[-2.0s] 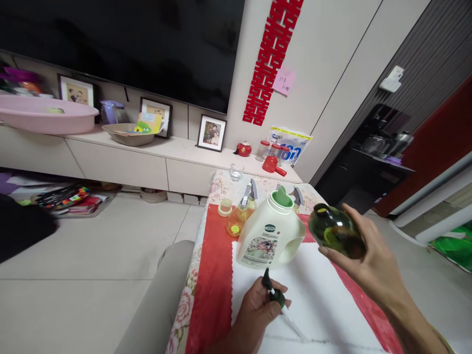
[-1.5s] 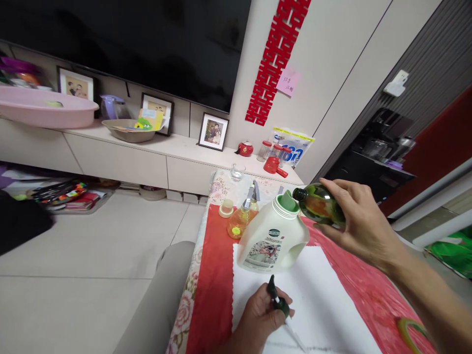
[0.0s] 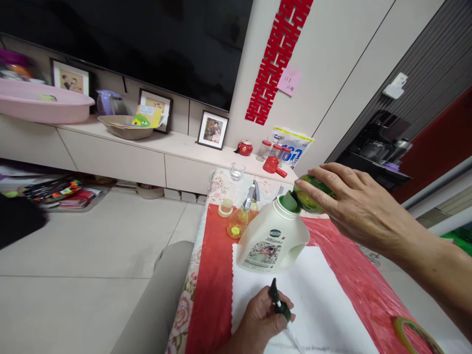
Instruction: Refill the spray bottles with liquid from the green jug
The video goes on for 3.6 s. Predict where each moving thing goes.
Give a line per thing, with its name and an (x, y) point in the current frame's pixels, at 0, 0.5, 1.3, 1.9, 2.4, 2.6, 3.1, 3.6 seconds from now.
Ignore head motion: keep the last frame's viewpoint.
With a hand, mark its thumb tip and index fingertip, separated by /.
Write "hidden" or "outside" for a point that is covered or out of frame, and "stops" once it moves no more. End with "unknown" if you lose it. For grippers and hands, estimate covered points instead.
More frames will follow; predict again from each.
dark green bottle: (313, 194) (314, 187) (345, 263) (307, 316) (311, 317) (304, 319) (294, 332) (286, 334)
black pump head with tube: (280, 303) (279, 303) (257, 285) (251, 273) (239, 263) (251, 275) (263, 292) (255, 281)
left hand: (289, 318)/(285, 304) (289, 318)/(285, 303) (263, 292)/(259, 278) (255, 279)/(250, 265) (245, 268)/(239, 255) (258, 283)/(252, 267) (269, 305)/(267, 287) (261, 289)/(258, 277)
right hand: (324, 198)/(299, 185) (322, 195)/(297, 186) (336, 276)/(341, 231) (316, 340)/(304, 288) (314, 336)/(311, 289) (307, 338)/(304, 290) outside/(298, 288) outside/(310, 301)

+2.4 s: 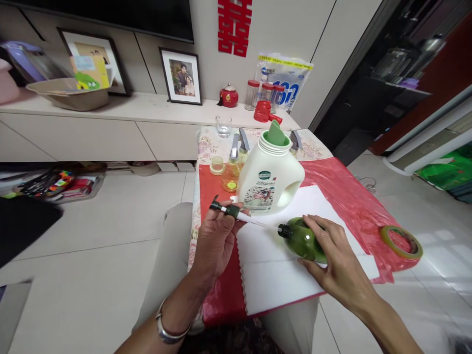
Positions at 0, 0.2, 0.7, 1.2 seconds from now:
dark green bottle: (305, 240) (298, 242) (288, 253) (281, 255)
black pump head with tube: (229, 209) (242, 218) (255, 229) (246, 222)
left hand: (234, 212)/(229, 203) (248, 223)/(243, 211) (261, 238)/(260, 225) (252, 227)/(250, 218)
right hand: (307, 252)/(305, 219) (301, 255)/(297, 221) (288, 268)/(292, 220) (295, 274)/(303, 229)

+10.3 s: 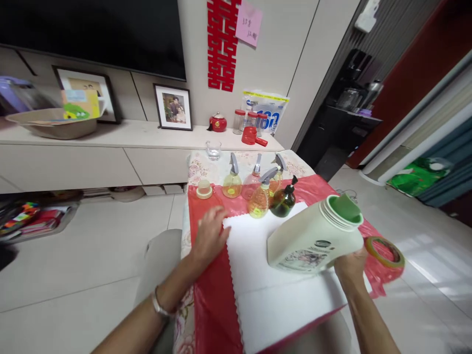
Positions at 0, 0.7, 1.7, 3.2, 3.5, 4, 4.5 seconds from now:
left hand: (226, 226)/(227, 211) (239, 258)/(246, 244) (215, 262)/(214, 289) (215, 263)/(215, 291) (216, 263)/(215, 291) (216, 263)/(215, 292) (220, 258)/(221, 286)
right hand: (332, 232)/(335, 231) (331, 225)/(329, 227) (259, 278)/(257, 299) (254, 269)/(254, 294) (255, 269)/(254, 294) (253, 270)/(253, 294) (254, 274)/(249, 298)

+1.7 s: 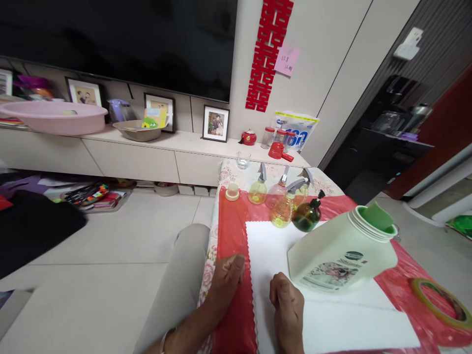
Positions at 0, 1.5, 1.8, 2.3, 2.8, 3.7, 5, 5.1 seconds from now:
yellow translucent spray bottle: (282, 211) (282, 211) (282, 211) (282, 211) (282, 211) (285, 206) (276, 281) (277, 280)
gray trigger spray head: (295, 187) (295, 187) (295, 187) (295, 187) (295, 187) (295, 186) (255, 224) (254, 224)
left hand: (241, 251)/(237, 277) (242, 251)/(237, 280) (242, 251)/(237, 279) (243, 252)/(237, 280) (245, 249)/(243, 277) (292, 218)/(284, 201) (262, 248)/(261, 231) (263, 248)/(259, 231)
right hand: (280, 276)/(275, 301) (275, 269)/(272, 297) (276, 269)/(272, 297) (275, 269)/(271, 296) (276, 271)/(267, 297) (280, 291)/(267, 297) (297, 291)/(272, 263) (295, 292)/(272, 262)

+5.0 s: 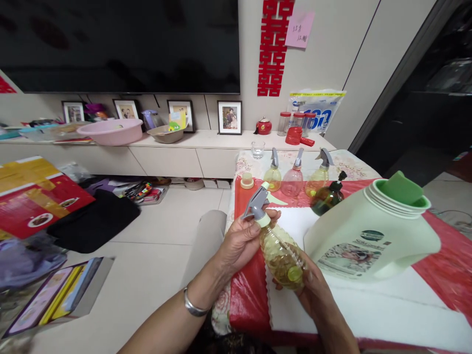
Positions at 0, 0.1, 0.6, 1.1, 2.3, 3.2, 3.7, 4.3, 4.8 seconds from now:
pale green detergent jug: (369, 237) (369, 237) (369, 237) (369, 237) (369, 237) hidden hidden (428, 270) (409, 265)
yellow translucent spray bottle: (282, 259) (283, 258) (287, 252) (288, 254) (309, 277) (288, 240) (293, 239) stops
gray trigger spray head: (259, 205) (258, 204) (258, 207) (258, 207) (258, 193) stops
left hand: (263, 225)/(266, 211) (265, 225)/(264, 211) (263, 223)/(267, 209) (265, 219)/(266, 208) (270, 192)/(267, 197) (296, 260)/(283, 219) (296, 259)/(284, 221) stops
right hand: (305, 270)/(283, 245) (303, 270)/(283, 244) (299, 272)/(299, 241) (288, 276)/(305, 245) (305, 300)/(336, 276) unknown

